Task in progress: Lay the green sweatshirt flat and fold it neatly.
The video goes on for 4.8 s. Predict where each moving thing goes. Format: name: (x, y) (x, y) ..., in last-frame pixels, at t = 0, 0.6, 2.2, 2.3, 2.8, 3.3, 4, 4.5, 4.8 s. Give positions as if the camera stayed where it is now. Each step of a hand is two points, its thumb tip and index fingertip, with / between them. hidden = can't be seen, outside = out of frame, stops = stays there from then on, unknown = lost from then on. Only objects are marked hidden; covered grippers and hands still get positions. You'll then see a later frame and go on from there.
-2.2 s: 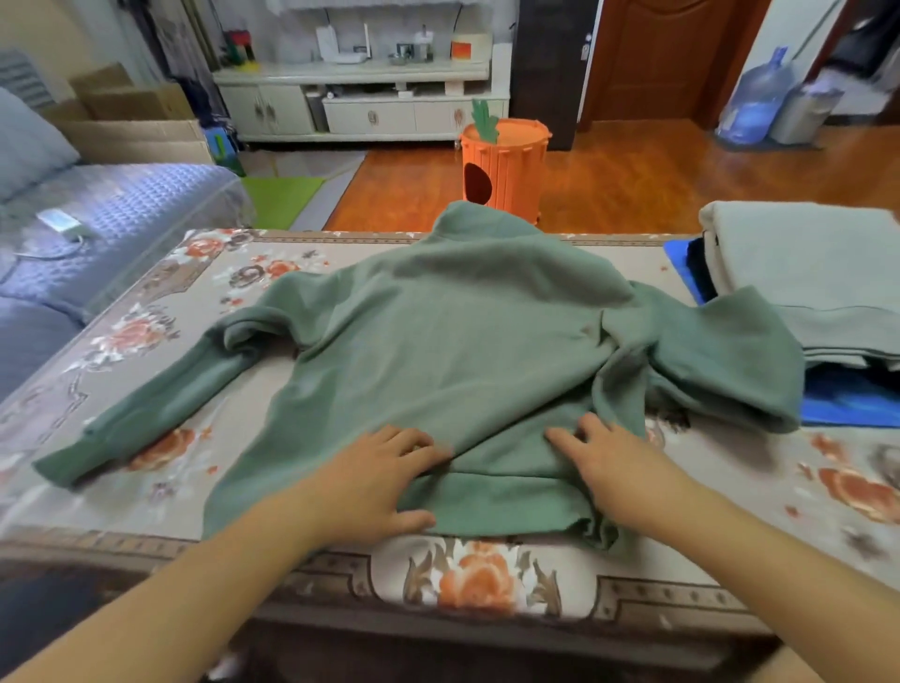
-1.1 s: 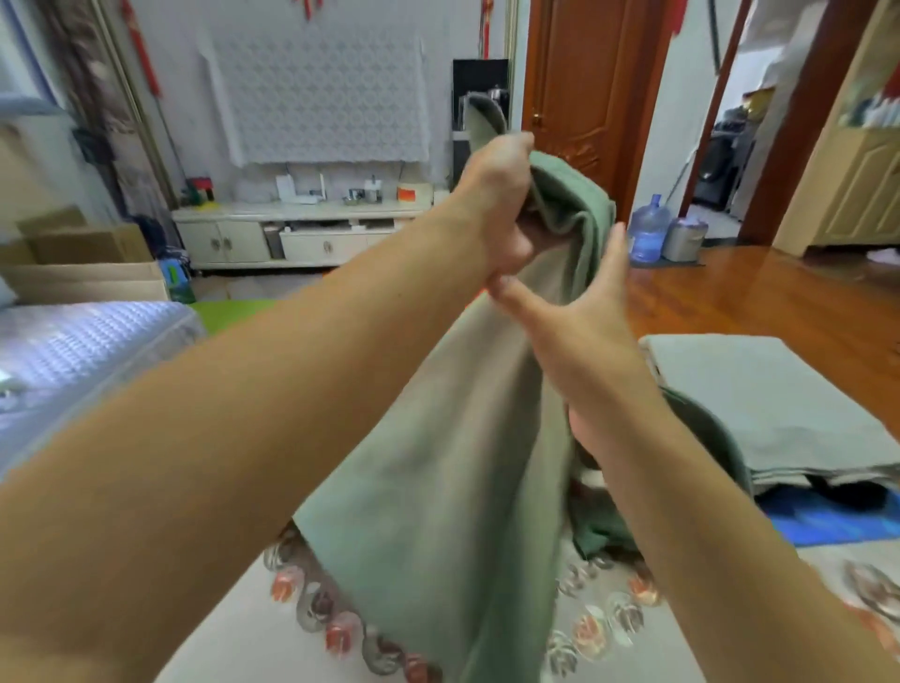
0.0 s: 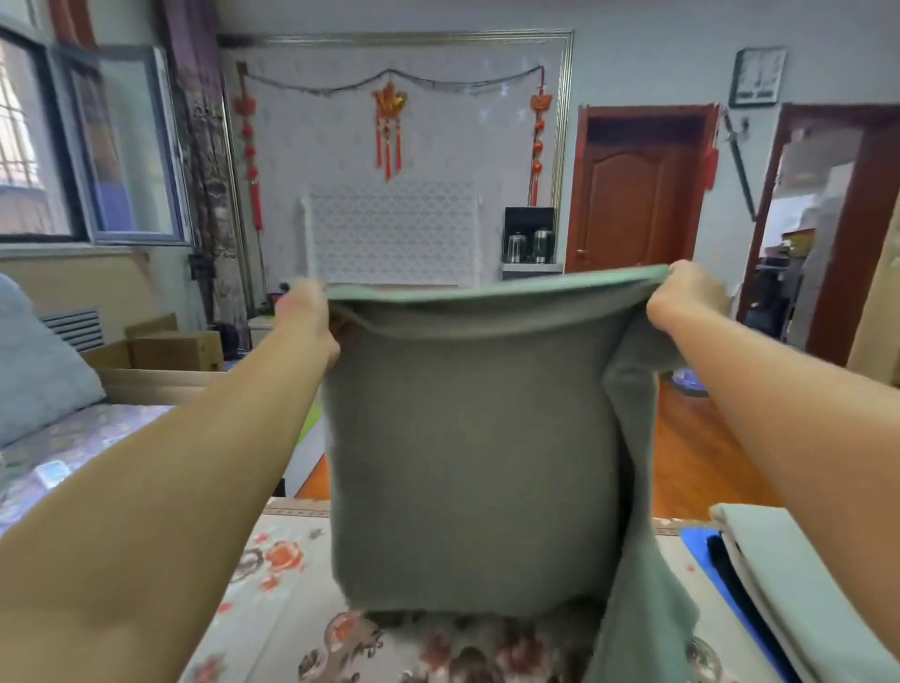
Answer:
green hooded sweatshirt: (485, 465) (478, 645) outside outside outside outside outside outside outside
left hand: (319, 284)/(321, 283) outside (391, 499)/(392, 497) (330, 482)/(327, 482) outside/(13, 646) (92, 615)/(91, 597) (246, 614)/(251, 581) (403, 641)/(379, 641) outside/(498, 652)
right hand: (674, 297)/(671, 286) outside/(654, 677) (480, 657)/(485, 610) (479, 657)/(484, 610) (478, 655)/(484, 616) (362, 586)/(346, 581) (334, 588)/(356, 558) (661, 583)/(678, 573) (641, 630)/(663, 653)

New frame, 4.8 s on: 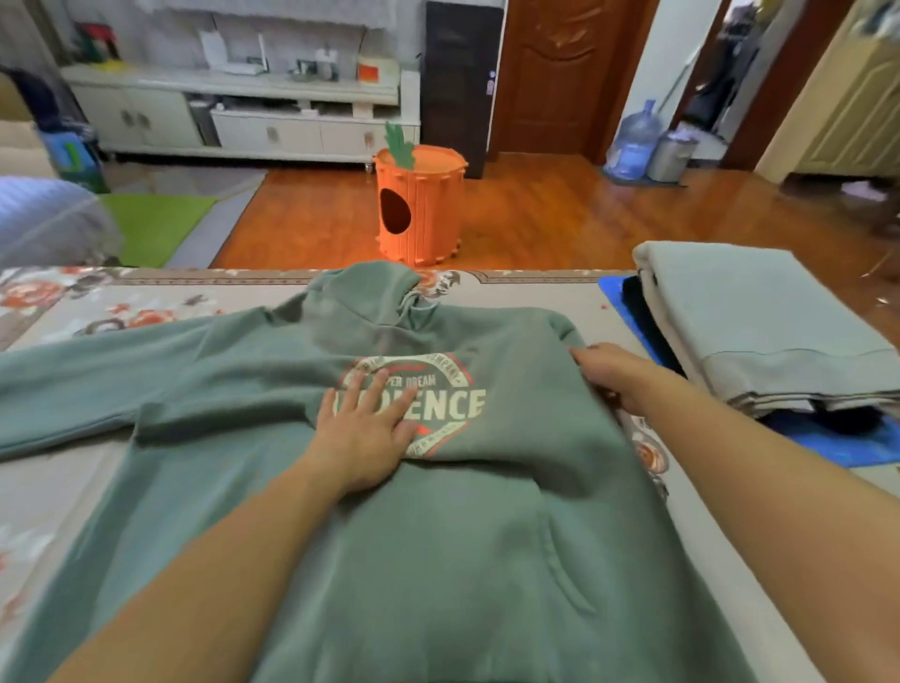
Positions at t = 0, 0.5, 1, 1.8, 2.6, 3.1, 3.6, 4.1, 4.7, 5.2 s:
green hooded sweatshirt: (422, 465) (419, 448) (423, 451) (442, 440) (465, 393) (497, 402) (430, 422) (408, 450) (394, 443) (402, 451)
left hand: (414, 419)/(411, 384) (386, 400)/(373, 369) (392, 409)/(367, 403) (406, 416)/(396, 420) (619, 320)/(599, 288) (633, 313)/(627, 315) (608, 355)/(584, 340) (307, 385)/(294, 357) (293, 366)/(274, 335) (289, 379)/(278, 369)
right hand: (555, 350)/(570, 369) (633, 208)/(625, 203) (668, 308)/(660, 299) (847, 175)/(839, 164) outside outside (882, 308)/outside (452, 302)/(447, 301) (350, 230)/(350, 217) (357, 262)/(360, 234)

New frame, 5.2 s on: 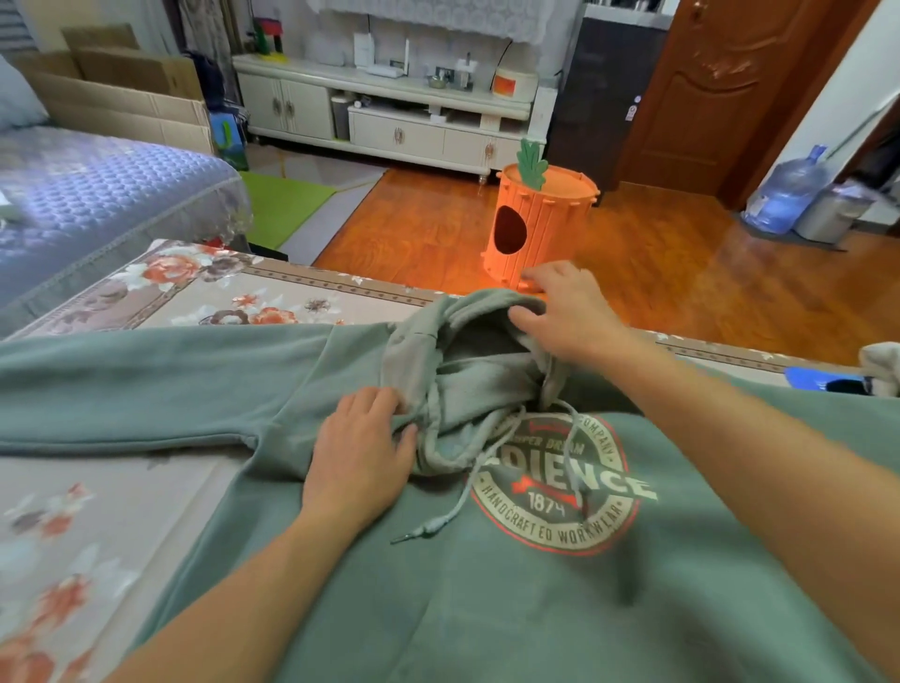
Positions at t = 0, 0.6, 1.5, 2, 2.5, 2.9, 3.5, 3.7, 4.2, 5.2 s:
green hooded sweatshirt: (534, 563) (532, 553) (536, 534) (590, 667) outside outside outside outside outside outside
left hand: (411, 430)/(402, 415) (420, 414)/(406, 371) (449, 401)/(434, 358) outside outside outside outside outside outside outside
right hand: (517, 308)/(523, 272) (573, 284)/(603, 245) (646, 386)/(664, 354) outside outside outside outside outside outside outside

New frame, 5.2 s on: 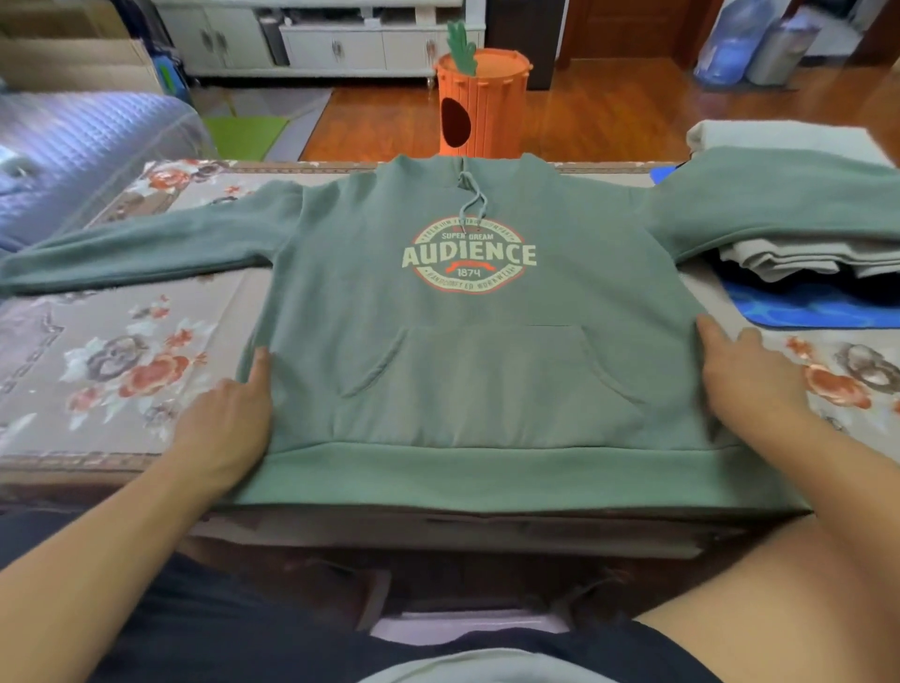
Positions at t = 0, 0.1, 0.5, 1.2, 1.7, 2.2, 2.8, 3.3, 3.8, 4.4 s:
green hooded sweatshirt: (475, 317) (478, 321) (472, 304) (476, 295) (468, 275) (473, 289) (472, 277) (465, 245) (465, 259) (466, 284)
left hand: (249, 394)/(259, 347) (248, 405)/(258, 363) (385, 227)/(380, 214) (398, 203)/(393, 187) (400, 202)/(395, 188) (397, 201)/(392, 189) (399, 199)/(394, 184) (474, 122)/(452, 91) (383, 130)/(398, 135) (412, 200)/(409, 178)
right hand: (723, 362)/(708, 325) (722, 364)/(705, 336) (571, 181)/(561, 175) (460, 150)/(466, 150) (514, 103)/(505, 95) (485, 133)/(484, 137) (521, 82)/(511, 34) (515, 7)/outside (542, 72)/(542, 21) (552, 188)/(555, 163)

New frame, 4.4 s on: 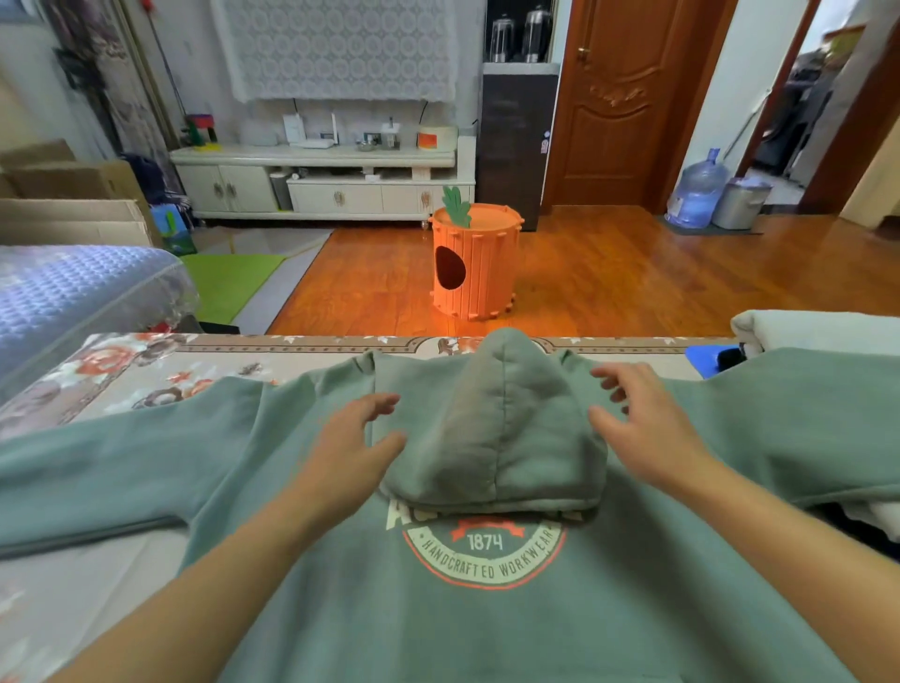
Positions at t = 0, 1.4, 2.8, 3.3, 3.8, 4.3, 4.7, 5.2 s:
green hooded sweatshirt: (481, 563) (476, 542) (481, 559) (483, 578) (482, 570) (480, 567) (483, 570) (484, 576)
left hand: (403, 431)/(399, 395) (364, 292)/(367, 301) (350, 370)/(360, 388) (351, 446)/(358, 433) (392, 403)/(392, 404) (376, 397)/(382, 391) (360, 411)/(355, 392) (515, 499)/(491, 499)
right hand: (592, 411)/(591, 376) (576, 288)/(593, 299) (599, 380)/(584, 387) (595, 460)/(584, 449) (584, 419)/(583, 413) (578, 388)/(571, 383) (564, 400)/(583, 400) (511, 432)/(520, 399)

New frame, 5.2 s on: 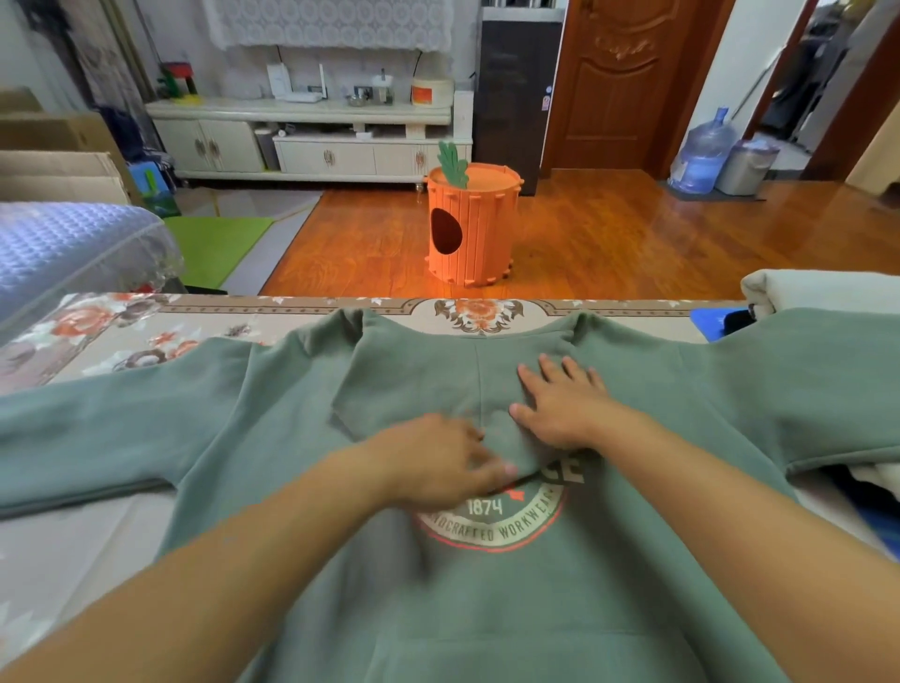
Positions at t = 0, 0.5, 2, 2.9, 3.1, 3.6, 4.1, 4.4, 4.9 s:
green hooded sweatshirt: (485, 535) (482, 536) (485, 544) (513, 552) (501, 548) (505, 543) (486, 536) (524, 594) (512, 573)
left hand: (518, 459)/(492, 460) (439, 376)/(419, 343) (368, 359)/(339, 338) (590, 417)/(574, 369) (628, 466)/(611, 414) (620, 463)/(604, 411) (609, 429)/(588, 403) (374, 408)/(417, 425) (403, 497)/(411, 458)
right hand: (512, 393)/(521, 360) (505, 349)/(520, 339) (557, 355)/(589, 337) (626, 364)/(633, 339) outside outside outside (617, 536)/(579, 474) (767, 487)/(718, 427)

